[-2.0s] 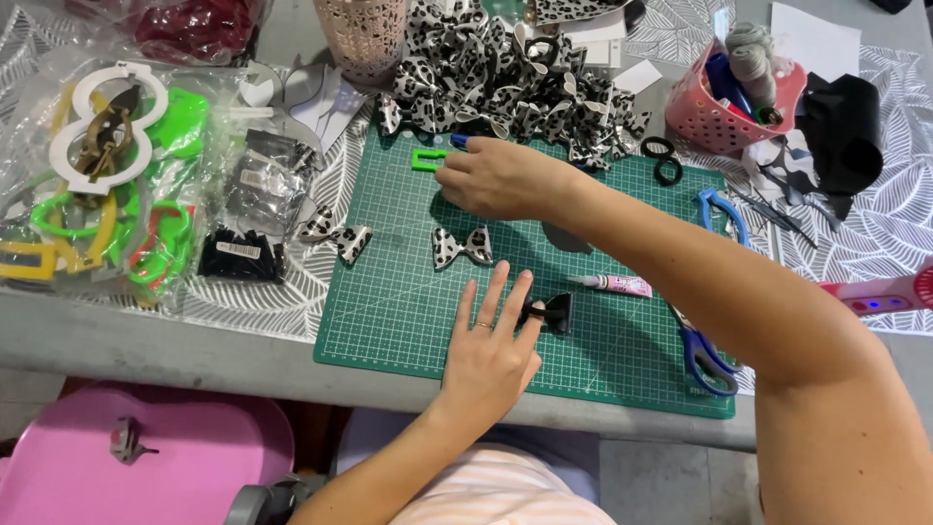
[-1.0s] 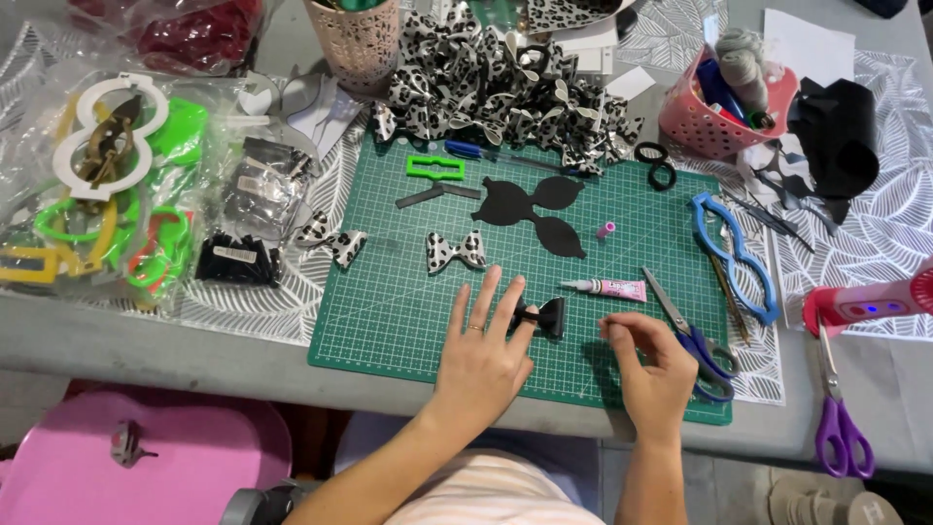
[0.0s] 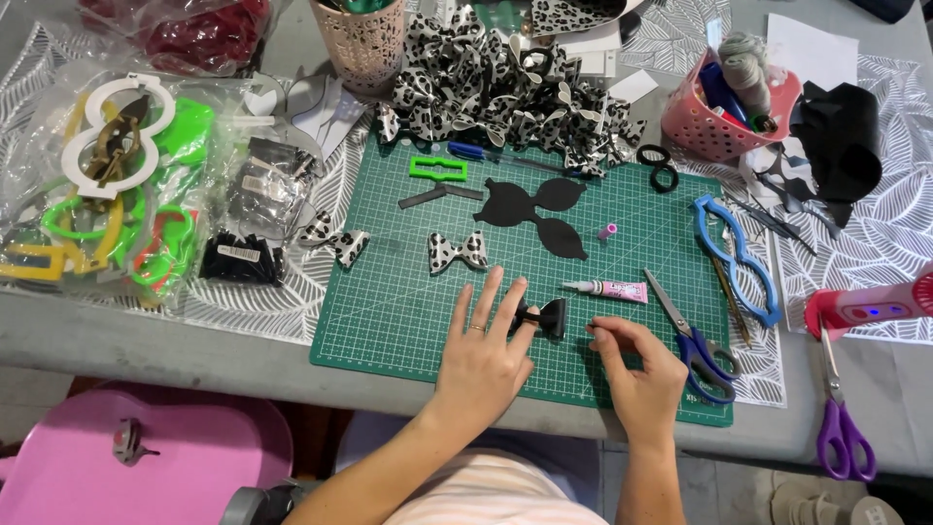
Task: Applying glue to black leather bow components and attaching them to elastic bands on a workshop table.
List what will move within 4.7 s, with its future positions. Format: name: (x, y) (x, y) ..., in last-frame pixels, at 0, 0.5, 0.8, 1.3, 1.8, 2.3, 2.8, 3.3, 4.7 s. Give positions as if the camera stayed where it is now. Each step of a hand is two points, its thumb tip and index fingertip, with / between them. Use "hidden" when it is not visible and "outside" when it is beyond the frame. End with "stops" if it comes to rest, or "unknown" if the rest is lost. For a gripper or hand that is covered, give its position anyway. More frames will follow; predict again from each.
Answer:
narrow black leather strip: (590, 332) (592, 329) (592, 329) (591, 329) (591, 328) (592, 328) (598, 306) (592, 322) (561, 352)
left hand: (530, 350)/(536, 320) (530, 352)/(536, 322) (529, 352)/(536, 322) (532, 356)/(536, 322) (531, 355)/(536, 323) (528, 352)/(536, 322) (530, 354)/(535, 323) (529, 355)/(535, 324) (571, 362)/(579, 351)
right hand: (602, 332)/(597, 322) (602, 332)/(597, 321) (601, 333)/(597, 321) (602, 332)/(596, 322) (600, 333)/(596, 322) (603, 331)/(598, 321) (611, 318)/(603, 309) (603, 324)/(596, 316) (566, 359)/(597, 366)

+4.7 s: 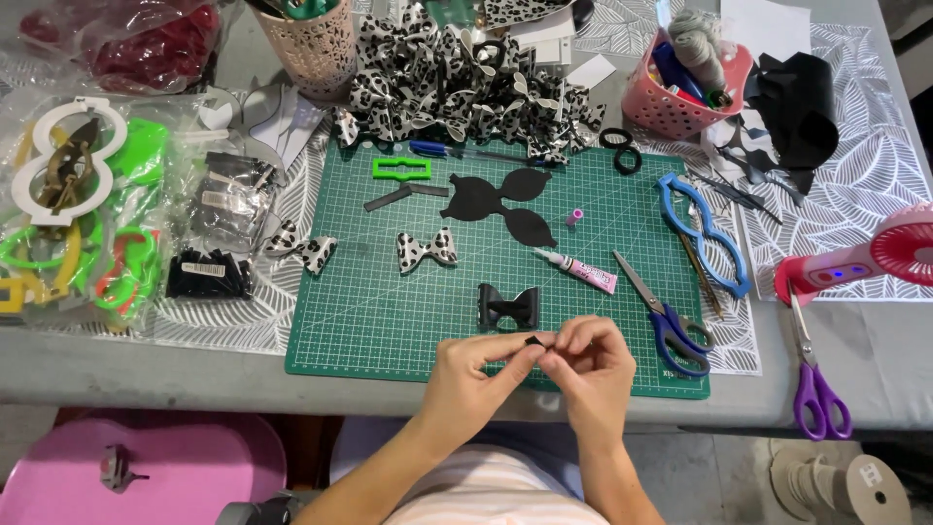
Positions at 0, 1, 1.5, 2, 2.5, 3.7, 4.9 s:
pink glue tube: (579, 270) (647, 314) (613, 343) (622, 341) (619, 342) (601, 339) (593, 289)
left hand: (543, 352)/(550, 340) (538, 334)/(539, 324) (539, 338)/(541, 338) (535, 335)/(537, 337) (537, 335)/(539, 336) (536, 339)/(533, 336) (529, 357)/(530, 358)
right hand: (542, 349)/(574, 352) (700, 325)/(689, 308) (660, 359)/(661, 350) (674, 358)/(670, 348) (672, 359)/(668, 351) (647, 354)/(657, 354) (620, 344)/(608, 331)

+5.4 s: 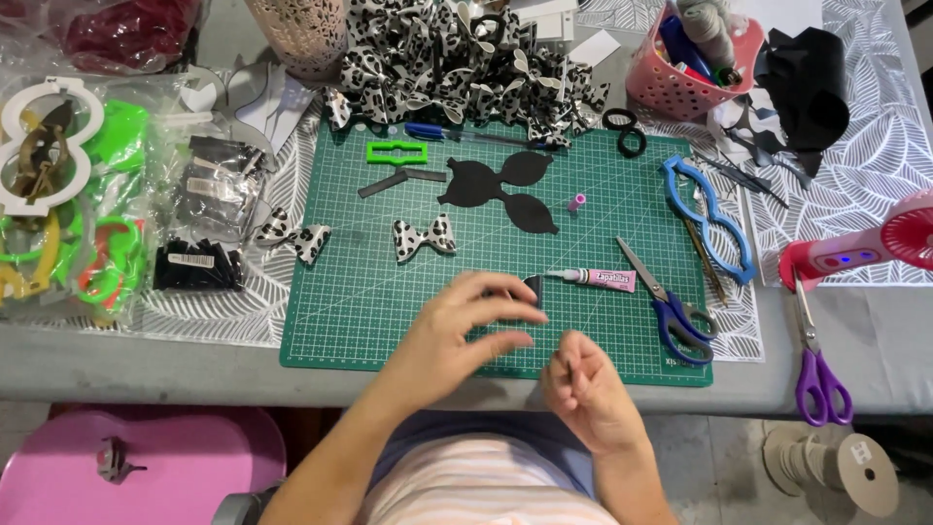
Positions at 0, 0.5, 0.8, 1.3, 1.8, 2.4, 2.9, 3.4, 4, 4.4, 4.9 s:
black and leopard-print bow with elastic band: (528, 289) (510, 298) (530, 297) (533, 302) (535, 294) (535, 290) (536, 291) (541, 292) (546, 296) (544, 301) (548, 303)
narrow black leather strip: (566, 365) (606, 337) (586, 273) (584, 256) (629, 262) (582, 306) (565, 297) (564, 291) (557, 297) hidden hidden
left hand: (528, 342)/(543, 321) (504, 312)/(499, 291) (527, 304)/(520, 287) (533, 351)/(529, 282) (529, 317)/(534, 285) (533, 317)/(531, 278) (536, 313)/(531, 277) (542, 302)/(537, 280) (539, 299)/(544, 283) (541, 304)/(542, 278) (543, 312)/(543, 288)
right hand: (573, 374)/(574, 369) (612, 350)/(616, 346) (567, 311)/(588, 272) (565, 291)/(589, 253) (638, 284)/(650, 274) (570, 304)/(598, 294) (559, 304)/(592, 294) (560, 304)/(593, 297) (553, 299)/(570, 288) (552, 302)/(562, 287) (550, 300)/(576, 282)

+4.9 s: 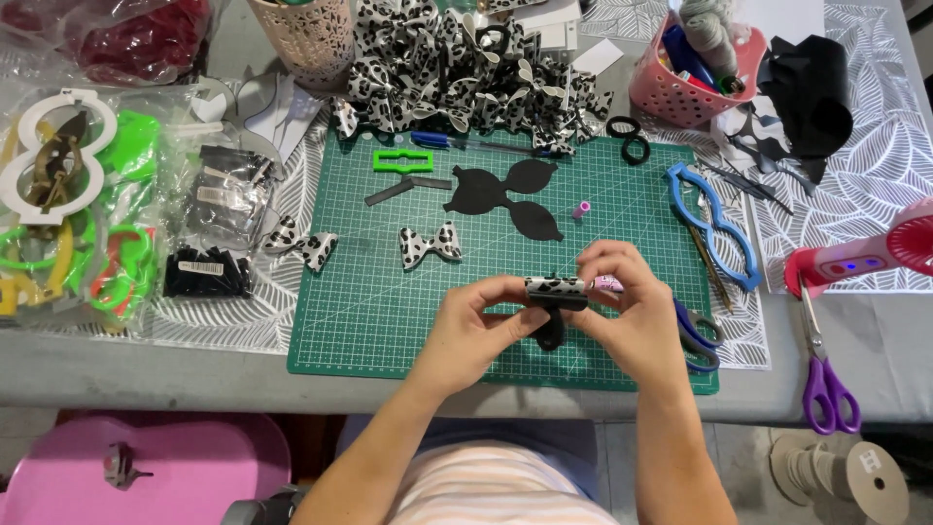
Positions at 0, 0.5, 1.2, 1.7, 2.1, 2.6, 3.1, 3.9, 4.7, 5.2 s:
black and leopard-print bow with elastic band: (553, 308) (557, 304) (555, 301) (555, 294) (559, 288) (562, 286) (563, 279) (549, 288) (540, 312) (548, 317)
narrow black leather strip: hidden hidden hidden (516, 305) (522, 304) (522, 300) (522, 295) (525, 283) (544, 312) (550, 317)
left hand: (548, 316)/(548, 293) (547, 312)/(537, 292) (546, 313)/(532, 292) (537, 301)/(534, 291) (534, 299)/(534, 290) (541, 307)/(539, 298) (538, 313)/(547, 292) (536, 298)/(529, 279) (539, 320)/(542, 300) (543, 325)/(547, 309)
right hand: (554, 305)/(580, 287) (546, 314)/(554, 303) (536, 305)/(544, 297) (549, 298)/(573, 273) (551, 295)/(588, 266) (540, 297)/(599, 267) (553, 303)/(607, 286) (559, 293)/(601, 292) (551, 312)/(590, 293) (557, 314)/(592, 295)

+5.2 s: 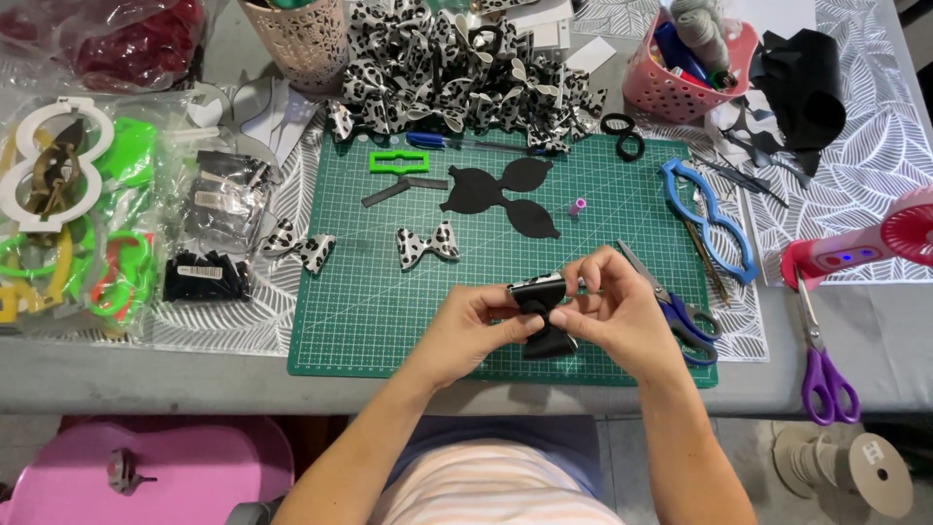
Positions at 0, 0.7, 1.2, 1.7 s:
narrow black leather strip: (547, 316) (552, 310) (555, 311) (557, 298)
left hand: (540, 325)/(543, 308) (549, 314)/(554, 295) (541, 319)/(545, 305) (538, 305)/(546, 287)
right hand: (554, 313)/(588, 293) (559, 314)/(588, 291) (613, 304)/(636, 269) (696, 346)/(691, 292)

